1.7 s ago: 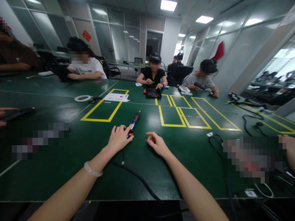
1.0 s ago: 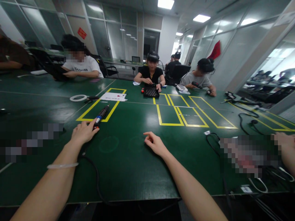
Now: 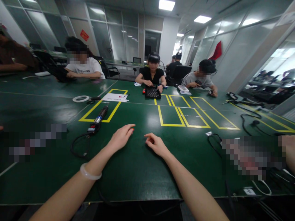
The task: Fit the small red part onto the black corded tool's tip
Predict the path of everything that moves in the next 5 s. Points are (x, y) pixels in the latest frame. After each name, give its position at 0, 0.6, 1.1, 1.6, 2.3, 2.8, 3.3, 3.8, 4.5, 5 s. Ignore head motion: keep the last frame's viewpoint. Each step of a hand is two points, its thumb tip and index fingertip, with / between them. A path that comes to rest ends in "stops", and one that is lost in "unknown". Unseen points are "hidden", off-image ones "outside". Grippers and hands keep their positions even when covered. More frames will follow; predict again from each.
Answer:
black corded electric screwdriver: (99, 120) (99, 120) (99, 120) (99, 120) (97, 120) (111, 121) (140, 130) (143, 131) (144, 132) (141, 131)
left hand: (132, 129)/(135, 126) (145, 142)/(148, 134) (145, 144)/(148, 141) (145, 141)/(144, 140) (101, 128)/(95, 123) (116, 132)/(111, 126) (139, 144)/(138, 134) (142, 146)/(141, 135) (142, 145)/(141, 135) (140, 142)/(138, 131)
right hand: (147, 142)/(144, 138) (147, 140)/(146, 138) (146, 138)/(146, 139) (144, 143)/(145, 139) (144, 142)/(145, 139) (145, 141)/(145, 139) (146, 142)/(146, 140) (146, 145)/(144, 143) (145, 144)/(141, 144) (148, 141)/(143, 139)

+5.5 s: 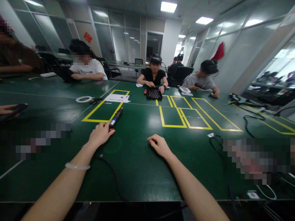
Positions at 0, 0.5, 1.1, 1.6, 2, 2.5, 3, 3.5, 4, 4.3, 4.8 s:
black corded electric screwdriver: (113, 122) (96, 119) (97, 119) (96, 121) (96, 121) (96, 121) (96, 121) (98, 122) (126, 124) (141, 129) (145, 132)
left hand: (114, 129)/(110, 123) (99, 128)/(94, 123) (102, 124)/(99, 123) (146, 140)/(149, 130) (143, 140)/(148, 138) (144, 141)/(145, 140) (127, 128)/(127, 124) (103, 130)/(96, 124) (128, 136)/(124, 127) (142, 144)/(140, 132) (145, 146)/(144, 134)
right hand: (151, 141)/(147, 141) (151, 141)/(147, 141) (150, 141)/(147, 142) (146, 146)/(144, 141) (148, 141)/(147, 140) (147, 142)/(147, 138) (146, 142)/(148, 140) (146, 143)/(147, 141) (148, 141)/(149, 139) (148, 141)/(148, 139) (147, 143)/(146, 143)

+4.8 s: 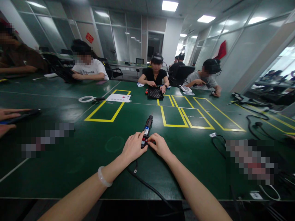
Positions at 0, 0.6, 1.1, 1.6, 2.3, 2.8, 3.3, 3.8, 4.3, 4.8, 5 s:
black corded electric screwdriver: (147, 131) (147, 130) (128, 123) (104, 119) stops
left hand: (146, 145)/(146, 133) (148, 141)/(146, 131) (129, 133)/(126, 124) (105, 127)/(101, 121) (105, 123)/(102, 123) (150, 139)/(152, 128) (146, 139)/(150, 134) (147, 141)/(148, 140) (147, 142)/(147, 140) (110, 122)/(104, 117) (108, 127)/(102, 121)
right hand: (149, 142)/(148, 142) (152, 138)/(149, 135) (152, 139)/(149, 135) (151, 139)/(149, 137) (151, 140)/(148, 139) (149, 143)/(147, 136) (149, 140)/(149, 138) stops

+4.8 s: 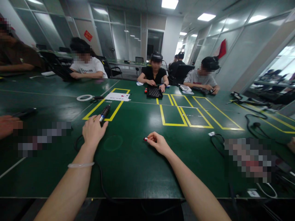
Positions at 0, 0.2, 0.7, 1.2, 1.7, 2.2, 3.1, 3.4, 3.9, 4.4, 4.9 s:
black corded electric screwdriver: (102, 118) (102, 119) (102, 119) (128, 124) (144, 130) (144, 131) (120, 120) (101, 118) (97, 118) stops
left hand: (108, 121)/(102, 116) (106, 126)/(100, 120) (106, 127)/(100, 122) (129, 134)/(125, 126) (144, 144)/(143, 133) (144, 145)/(143, 133) (122, 128)/(119, 120) (104, 124)/(98, 119) (101, 125)/(95, 123) (115, 125)/(116, 123) (146, 142)/(150, 133)

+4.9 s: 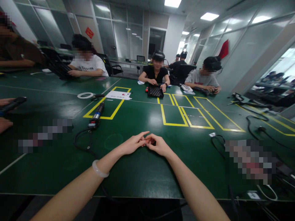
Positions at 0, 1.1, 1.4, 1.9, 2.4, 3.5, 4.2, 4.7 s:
black corded electric screwdriver: (97, 116) (97, 116) (97, 116) (97, 116) (97, 116) (122, 121) (145, 132) (145, 132)
left hand: (147, 141)/(150, 132) (146, 140)/(146, 139) (146, 139)/(146, 139) (146, 140)/(146, 139) (115, 120)/(112, 114) (124, 132)/(119, 124) (144, 147)/(143, 134) (147, 144)/(143, 134)

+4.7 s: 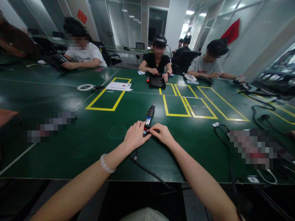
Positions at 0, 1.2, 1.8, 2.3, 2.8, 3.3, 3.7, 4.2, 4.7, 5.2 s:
black corded electric screwdriver: (148, 121) (118, 110) (100, 108) stops
small red part: (147, 131) hidden hidden hidden hidden (150, 129) (150, 129) (151, 130) (151, 126) (151, 127)
left hand: (150, 133)/(146, 124) (119, 117)/(114, 110) (104, 117)/(97, 113) (102, 112)/(97, 112) (151, 129)/(153, 122) (149, 132)/(152, 126) (149, 132)/(151, 128) (150, 133)/(151, 131) (151, 131)/(152, 126) (150, 130)/(150, 128)
right hand: (150, 131)/(150, 132) (155, 128)/(152, 128) (154, 129)/(152, 129) (154, 129)/(152, 128) (151, 133)/(150, 127) (152, 132)/(151, 129) (152, 132)/(151, 129) (150, 134)/(151, 129) (152, 128)/(153, 126) (151, 129)/(152, 127)

